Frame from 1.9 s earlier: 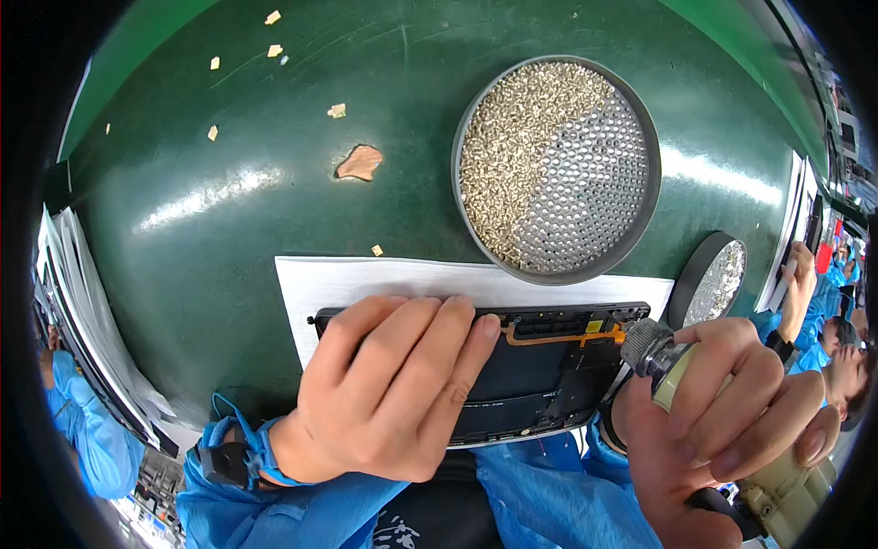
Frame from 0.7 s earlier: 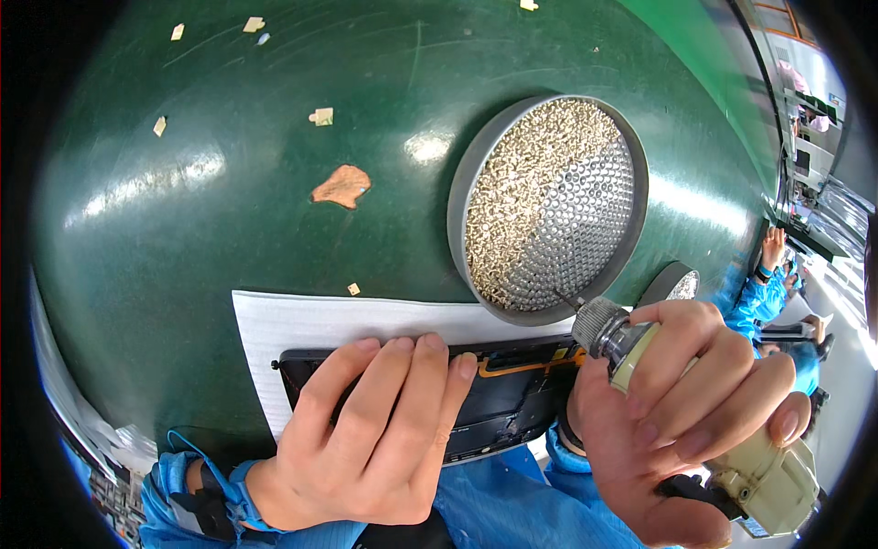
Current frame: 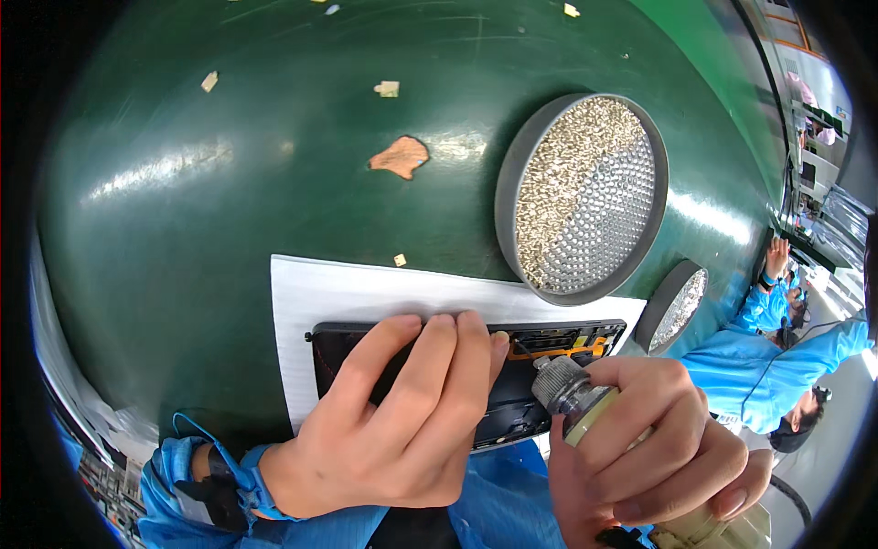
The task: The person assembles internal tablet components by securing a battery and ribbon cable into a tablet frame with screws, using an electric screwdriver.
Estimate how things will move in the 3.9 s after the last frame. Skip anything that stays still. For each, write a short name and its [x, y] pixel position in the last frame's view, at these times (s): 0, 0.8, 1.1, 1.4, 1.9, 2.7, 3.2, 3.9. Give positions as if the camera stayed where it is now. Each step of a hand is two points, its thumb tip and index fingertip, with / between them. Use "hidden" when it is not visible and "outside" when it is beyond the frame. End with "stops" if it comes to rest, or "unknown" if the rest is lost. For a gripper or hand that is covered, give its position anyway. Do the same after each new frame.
pale green electric screwdriver: [645, 467] [609, 469] [604, 481] [713, 448] [717, 393] [648, 460] [621, 453] [569, 532]
left hand: [457, 388]/[480, 342] [473, 409]/[468, 348] [465, 388]/[479, 352] [460, 394]/[473, 354] [458, 375]/[458, 348] [460, 367]/[465, 335] [471, 372]/[467, 332] [455, 373]/[457, 342]
right hand: [681, 495]/[635, 485] outside/[744, 542] outside outside/[817, 479] [725, 542]/[790, 397] outside/[791, 497] [648, 473]/[751, 436] outside

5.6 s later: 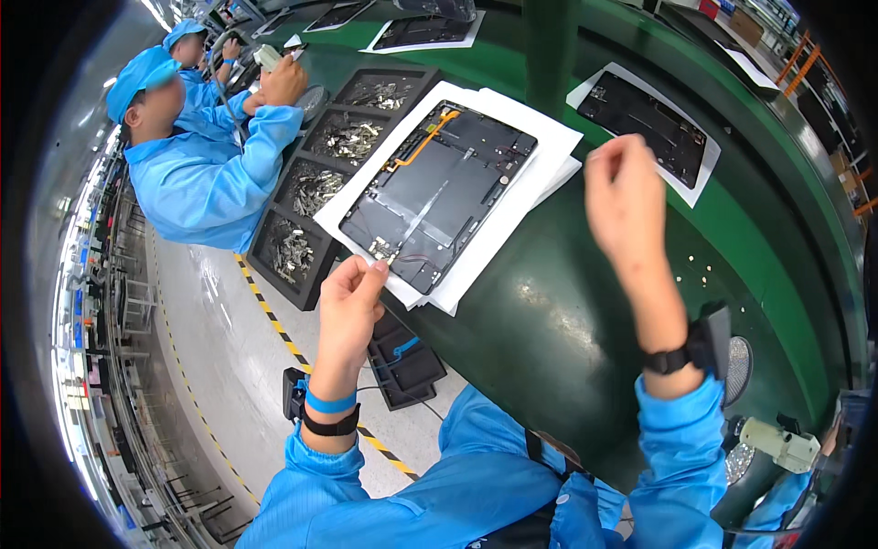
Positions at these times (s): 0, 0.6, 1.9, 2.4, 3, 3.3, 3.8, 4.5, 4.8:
pale green electric screwdriver: [777, 443] [777, 443] [777, 443] [777, 443] [812, 457] [797, 461] [752, 502] [754, 500] [745, 521]
black tablet frame with orange ribbon cable: [439, 189] [453, 185] [584, 413] [623, 438] [632, 433] [661, 447] stops
white protective sheet: [528, 185] [542, 177] [625, 330] [662, 382] [662, 385] [640, 383] stops
left hand: [389, 261]/[382, 284] [393, 257]/[398, 258] [499, 402]/[514, 389] [585, 420]/[584, 401] [594, 411]/[586, 408] [662, 389]/[675, 384] [662, 388]/[685, 383] [659, 390]/[682, 385] [656, 420]/[691, 393]
right hand: [618, 148]/[630, 149] [481, 263]/[483, 247] [671, 472]/[694, 457] [677, 481]/[674, 486] [782, 430]/[800, 445] [785, 470]/[795, 483] [769, 495]/[785, 478] [769, 492]/[784, 470] [768, 516]/[791, 478]

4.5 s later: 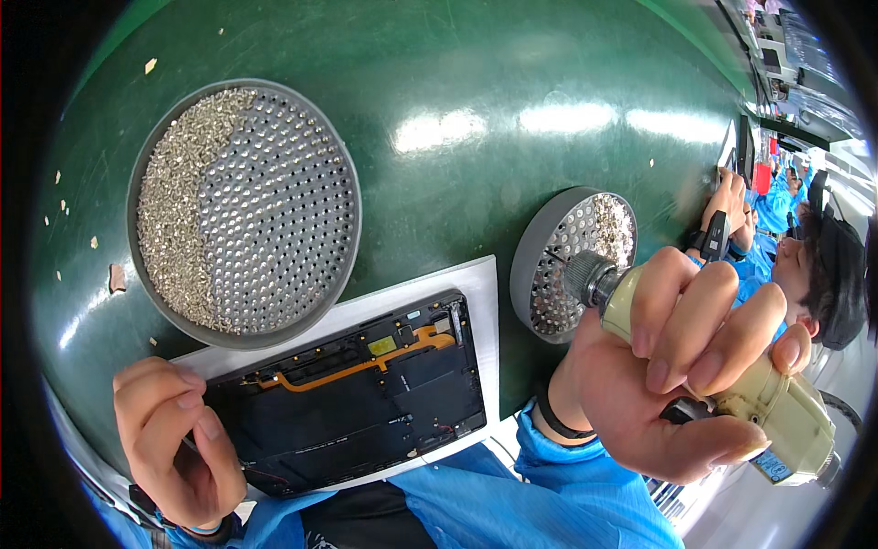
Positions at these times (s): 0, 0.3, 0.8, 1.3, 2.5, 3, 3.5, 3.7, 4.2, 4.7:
pale green electric screwdriver: [707, 364] [697, 440] [616, 435] [593, 454] [507, 488] [547, 460] outside [429, 534] [490, 509] [407, 544]
left hand: [199, 414]/[188, 394] [270, 415]/[217, 376] [299, 419]/[234, 366] [292, 415]/[227, 364] [288, 418]/[277, 370] [291, 424]/[286, 375] [293, 422]/[285, 373] [297, 419]/[283, 373] stops
right hand: [720, 504]/[782, 350] outside/[804, 472] [501, 536]/[781, 424] outside/[713, 489] unknown

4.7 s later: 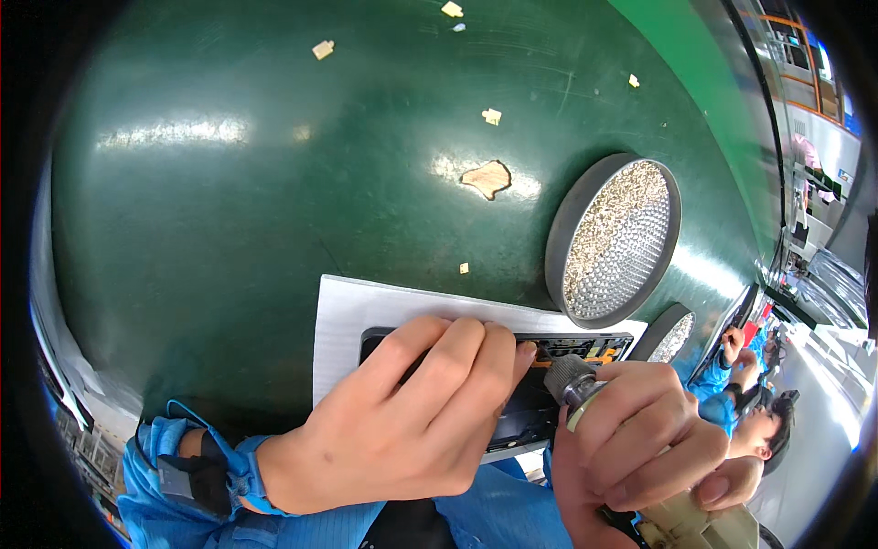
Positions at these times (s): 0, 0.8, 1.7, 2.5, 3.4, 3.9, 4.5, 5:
pale green electric screwdriver: [642, 467] [710, 410] [657, 465] [644, 477] [759, 365] stops
black tablet frame with orange ribbon cable: [521, 398] [521, 398] [521, 398] [521, 398] [484, 426] hidden hidden hidden
white protective sheet: [398, 302] [398, 302] [398, 302] [398, 302] [522, 329] outside hidden hidden
left hand: [476, 388]/[508, 351] [451, 397]/[511, 349] [470, 381]/[499, 356] [480, 384]/[500, 353] [324, 404]/[307, 374] unknown
right hand: outside/[721, 501] [715, 530]/[788, 394] outside/[780, 474] outside/[730, 509] [596, 388]/[598, 391] unknown

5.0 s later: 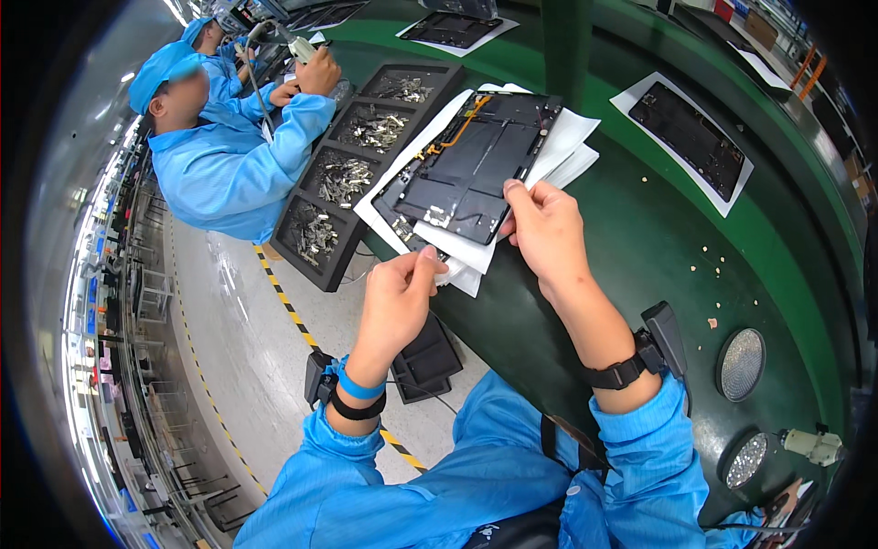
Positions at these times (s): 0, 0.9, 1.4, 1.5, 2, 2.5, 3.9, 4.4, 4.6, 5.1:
pale green electric screwdriver: [812, 445] [812, 445] [812, 445] [812, 445] [812, 445] [817, 440] [754, 520] [751, 494] [753, 495] [761, 475]
black tablet frame with orange ribbon cable: [480, 165] [657, 418] [655, 434] [660, 433] [671, 422] [688, 428] [671, 434] stops
white protective sheet: [551, 154] [676, 344] [691, 387] [699, 383] [702, 380] [723, 399] [717, 421] stops
left hand: [433, 250]/[440, 272] [577, 387]/[597, 331] [620, 399]/[638, 357] [618, 393]/[631, 354] [606, 379]/[623, 347] [667, 360]/[688, 345] [664, 390]/[702, 370] [657, 404]/[704, 379] stops
right hand: [508, 182]/[506, 212] [695, 482]/[696, 499] [691, 469]/[681, 482] [690, 471]/[681, 484] [709, 462]/[717, 472] [800, 454]/[808, 476] [775, 502]/[794, 479] [759, 455]/[792, 461] [769, 468]/[789, 446] [767, 475]/[789, 444]

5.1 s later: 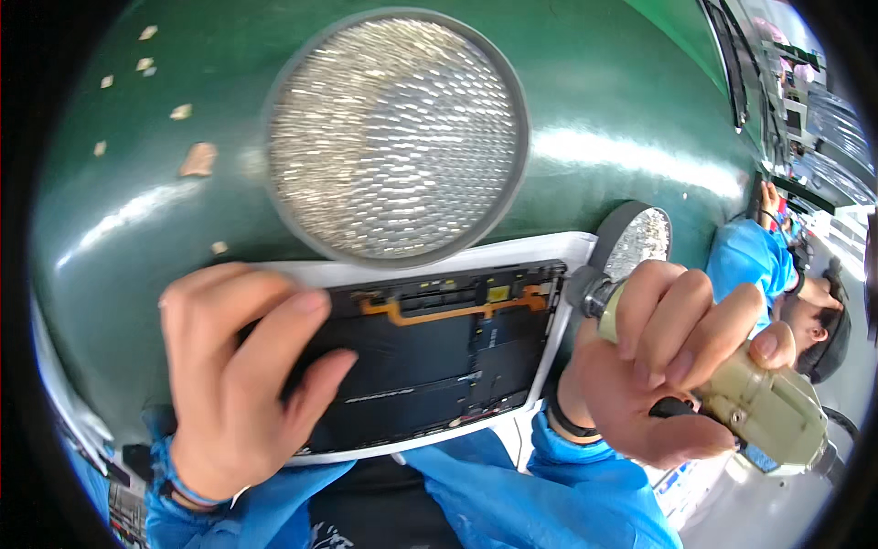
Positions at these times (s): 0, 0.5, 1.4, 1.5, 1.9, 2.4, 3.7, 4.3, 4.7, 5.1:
pale green electric screwdriver: [702, 368] [695, 456] [676, 395] [677, 395] [673, 389] [649, 376] [554, 453] [528, 450] [506, 456] [615, 386]
left hand: [326, 357]/[313, 295] [341, 344]/[373, 298] [350, 357]/[359, 299] [350, 359]/[360, 300] [344, 354]/[376, 300] [352, 373]/[380, 301] [369, 362]/[384, 307] [378, 351]/[383, 309] [372, 354]/[380, 308] [358, 367]/[377, 307]
right hand: [703, 498]/[776, 354] outside/[811, 438] [553, 516]/[825, 377] [573, 537]/[820, 382] outside/[844, 391] unknown

